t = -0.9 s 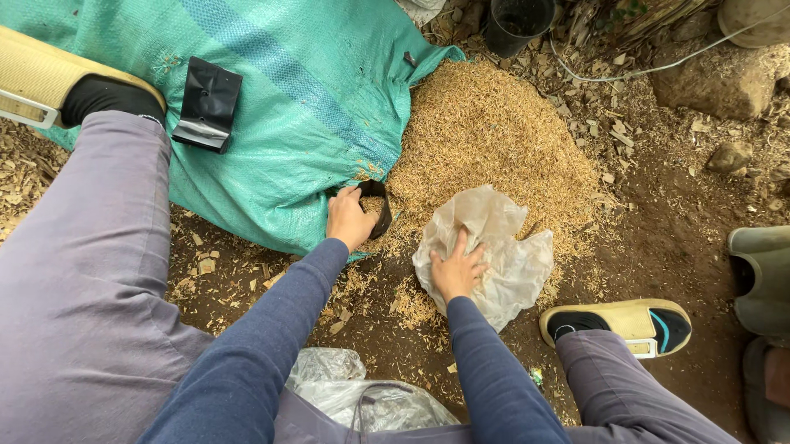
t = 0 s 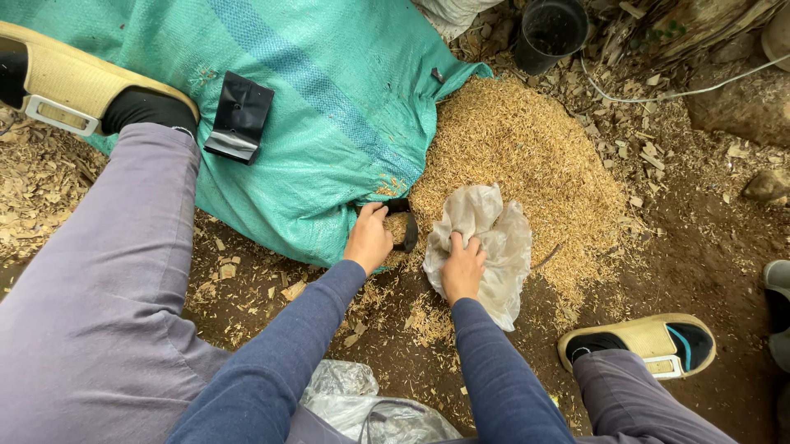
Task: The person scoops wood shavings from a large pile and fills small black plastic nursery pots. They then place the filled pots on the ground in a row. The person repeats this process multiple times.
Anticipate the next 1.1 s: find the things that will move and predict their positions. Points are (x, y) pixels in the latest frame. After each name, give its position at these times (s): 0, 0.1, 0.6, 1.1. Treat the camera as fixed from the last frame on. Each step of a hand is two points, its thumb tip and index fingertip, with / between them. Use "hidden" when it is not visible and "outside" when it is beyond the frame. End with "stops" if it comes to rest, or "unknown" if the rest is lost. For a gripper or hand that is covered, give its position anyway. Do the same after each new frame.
translucent white plastic bag: (484, 250) (487, 251) (474, 247) (452, 243)
small black plastic nursery bag: (396, 223) (397, 222) (419, 226) (408, 219)
left hand: (384, 230)/(386, 209) (386, 228)/(385, 203) (405, 236)/(407, 211) (398, 232)/(404, 206)
right hand: (451, 259)/(452, 235) (455, 264)/(456, 236) (466, 221)/(469, 197) (440, 214)/(433, 204)

